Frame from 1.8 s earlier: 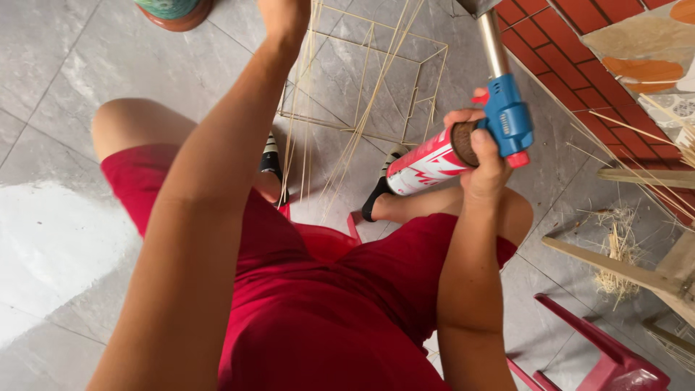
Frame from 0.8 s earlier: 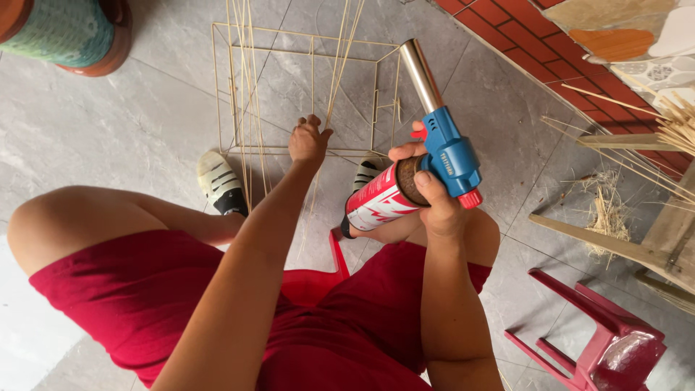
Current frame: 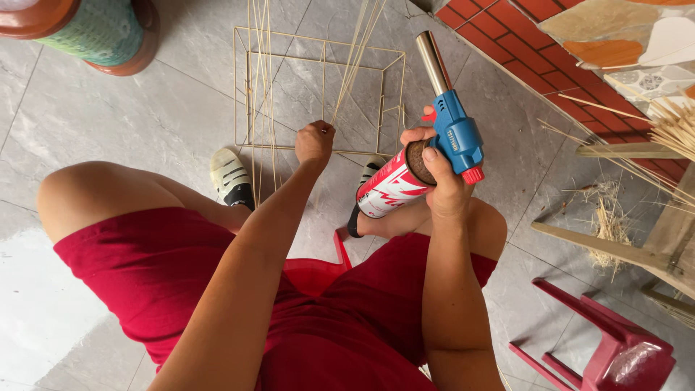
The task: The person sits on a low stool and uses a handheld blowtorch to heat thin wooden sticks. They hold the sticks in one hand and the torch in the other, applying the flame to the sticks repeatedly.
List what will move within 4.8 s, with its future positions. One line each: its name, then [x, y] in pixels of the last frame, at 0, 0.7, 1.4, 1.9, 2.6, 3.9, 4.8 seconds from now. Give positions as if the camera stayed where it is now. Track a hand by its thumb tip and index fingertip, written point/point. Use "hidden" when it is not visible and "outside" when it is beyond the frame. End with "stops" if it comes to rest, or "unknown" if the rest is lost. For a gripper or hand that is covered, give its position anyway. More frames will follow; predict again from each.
blue blowtorch on red and white gas can: [424, 159] [421, 173] [405, 214] [452, 202] [503, 195] [527, 185] [456, 188]
thin wooden stick: [332, 117] [321, 59] [401, 5] [453, 26] [458, 35] [465, 47] [445, 28]
left hand: [332, 129]/[330, 129] [317, 96]/[319, 100] [268, 74]/[271, 64] [272, 95]/[273, 86] [257, 106]/[257, 102] [251, 114]/[247, 115] [236, 99]/[236, 92]
right hand: [429, 155]/[436, 111] [426, 167]/[431, 122] [408, 224]/[412, 162] [462, 207]/[470, 142] [519, 199]/[532, 139] [547, 189]/[563, 136] [462, 192]/[464, 137]

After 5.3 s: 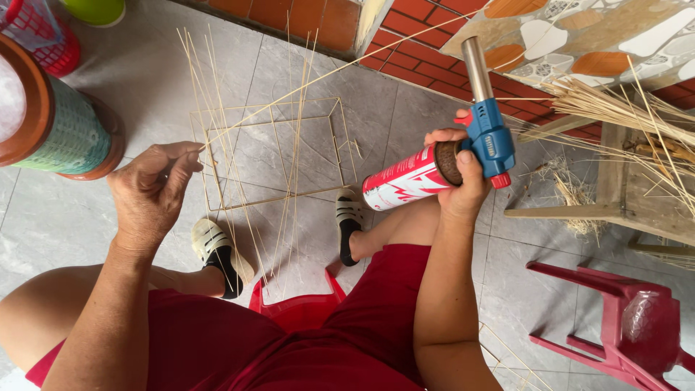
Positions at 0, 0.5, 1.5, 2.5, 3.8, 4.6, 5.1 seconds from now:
blue blowtorch on red and white gas can: [450, 160] [438, 159] [326, 200] [393, 166] [291, 138] [277, 186] [287, 170]
thin wooden stick: [353, 63] [351, 61] [333, 38] [323, 42] [235, 137] [144, 92] [156, 97]
left hand: [195, 156]/[193, 156] [193, 154]/[194, 149] [187, 142]/[187, 135] [188, 140]/[188, 133] [207, 153]/[215, 150] [138, 125]/[142, 109] [142, 132]/[148, 118]
right hand: [464, 156]/[464, 116] [449, 155]/[448, 113] [325, 204]/[314, 172] [400, 161]/[396, 118] [294, 132]/[274, 91] [275, 189]/[258, 141] [284, 169]/[273, 123]

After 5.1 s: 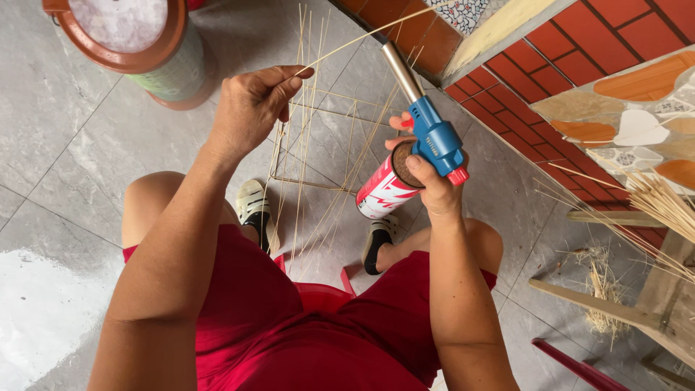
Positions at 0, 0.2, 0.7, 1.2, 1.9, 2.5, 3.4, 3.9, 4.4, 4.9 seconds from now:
blue blowtorch on red and white gas can: [410, 160] [427, 155] [472, 151] [518, 151] [532, 154] [457, 165] [413, 169] [472, 158] [520, 156] [545, 154]
thin wooden stick: [326, 56] [334, 57] [343, 59] [356, 59] [361, 64] [315, 72] [303, 83] [309, 84] [309, 91] [314, 94]
left hand: [302, 81]/[307, 71] [303, 83]/[310, 74] [304, 88]/[310, 77] [306, 91]/[312, 81] [310, 95]/[314, 86] [302, 84]/[307, 82] [303, 87]/[306, 75] [302, 91]/[305, 81] [302, 96]/[302, 90] [300, 101]/[284, 114]
right hand: [413, 157]/[412, 114] [431, 152]/[434, 107] [484, 147]/[489, 105] [538, 144]/[542, 111] [552, 146]/[555, 116] [464, 165]/[458, 124] [414, 169]/[407, 131] [483, 153]/[483, 112] [539, 150]/[543, 114] [569, 147]/[571, 113]

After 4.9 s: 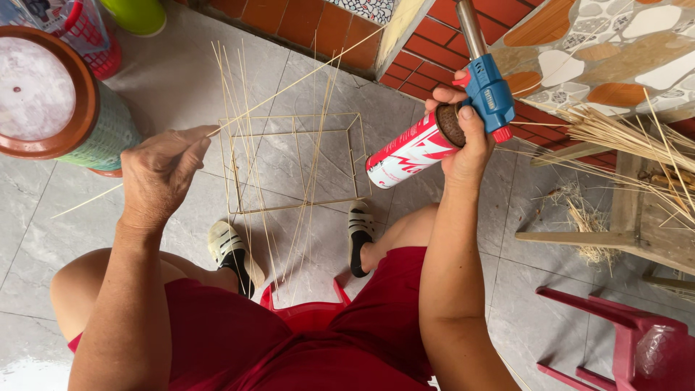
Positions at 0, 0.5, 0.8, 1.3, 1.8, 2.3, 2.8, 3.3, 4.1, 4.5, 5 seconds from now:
blue blowtorch on red and white gas can: [452, 122] [412, 135] [386, 151] [335, 179] [374, 145] [380, 148] [387, 155] [385, 157] [408, 153] [372, 167] [361, 177]
thin wooden stick: [219, 128] [211, 130] [209, 127] [200, 124] [221, 149] [230, 160] hidden hidden hidden hidden hidden
thin wooden stick: hidden hidden hidden hidden hidden hidden hidden [305, 169] hidden hidden [239, 46]
left hand: [206, 139]/[196, 156] [205, 137]/[206, 127] [203, 134]/[204, 123] [201, 127]/[200, 114] unknown
right hand: [467, 109]/[463, 77] [419, 129]/[413, 91] [389, 149]/[379, 109] [332, 178]/[318, 143] [378, 136]/[370, 101] [384, 142]/[379, 108] [389, 151]/[386, 117] [387, 154]/[383, 119] [402, 146]/[404, 110] [354, 168]/[357, 140] [344, 180]/[341, 149]

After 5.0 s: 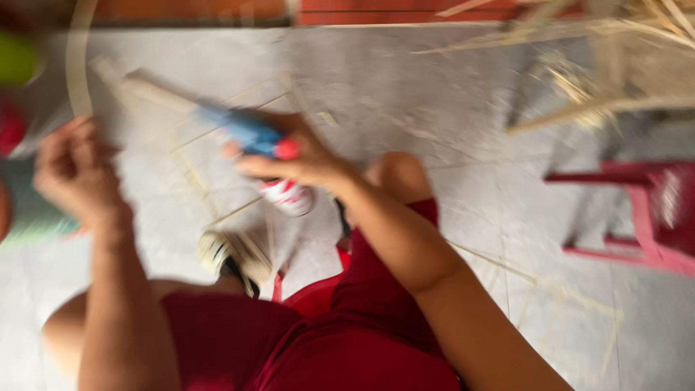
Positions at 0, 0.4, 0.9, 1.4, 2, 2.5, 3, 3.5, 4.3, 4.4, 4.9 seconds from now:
blue blowtorch on red and white gas can: [264, 157] [259, 160] [251, 163] [278, 125] [326, 89] [360, 73] [367, 66] [279, 147] [266, 143] [271, 139] [296, 116]
thin wooden stick: [78, 60] [93, 79] [108, 72] [128, 54] [172, 39] [214, 30] [218, 28] [179, 36] [112, 136] [114, 135] [116, 145]
left hand: [74, 138]/[85, 133] [93, 128]/[100, 124] [98, 133]/[101, 128] [106, 147]/[107, 140] [124, 156]/[122, 148] [135, 163]/[135, 156] [139, 165]/[139, 158] [104, 146]/[109, 140] [110, 149]/[110, 143] [110, 150]/[109, 143] [114, 156]/[111, 148]
right hand: [244, 168]/[228, 135] [251, 161]/[231, 132] [246, 163]/[224, 133] [274, 123]/[256, 77] [324, 80]/[310, 34] [362, 59]/[353, 14] [370, 52]/[360, 10] [275, 145]/[256, 111] [261, 143]/[240, 105] [267, 139]/[245, 97] [293, 113]/[275, 66]

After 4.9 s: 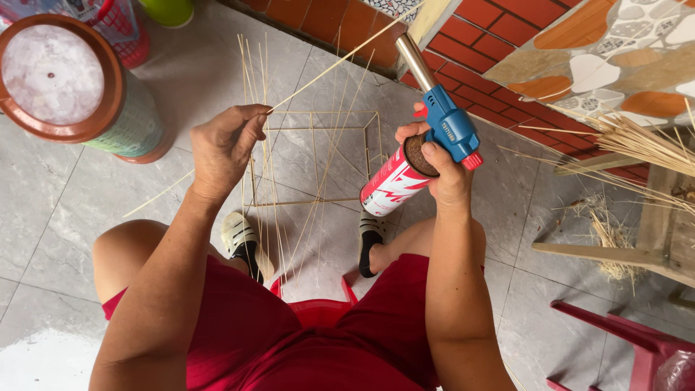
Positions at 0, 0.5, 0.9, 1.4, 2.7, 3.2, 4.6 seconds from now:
blue blowtorch on red and white gas can: [424, 151] [455, 141] [477, 137] [415, 142] [330, 138] [324, 161] [454, 127]
thin wooden stick: [271, 110] [271, 115] [277, 119] [252, 61] [254, 81] [237, 72] [266, 91]
left hand: [266, 118]/[266, 111] [266, 121]/[266, 114] [268, 126]/[269, 120] [255, 92]/[262, 85] [246, 104]/[249, 100] [226, 93]/[227, 87] [227, 120]/[223, 128]
right hand: [428, 148]/[424, 106] [465, 135]/[463, 96] [489, 128]/[490, 92] [422, 136]/[418, 98] [332, 131]/[319, 91] [324, 161]/[311, 120] [469, 119]/[463, 83]

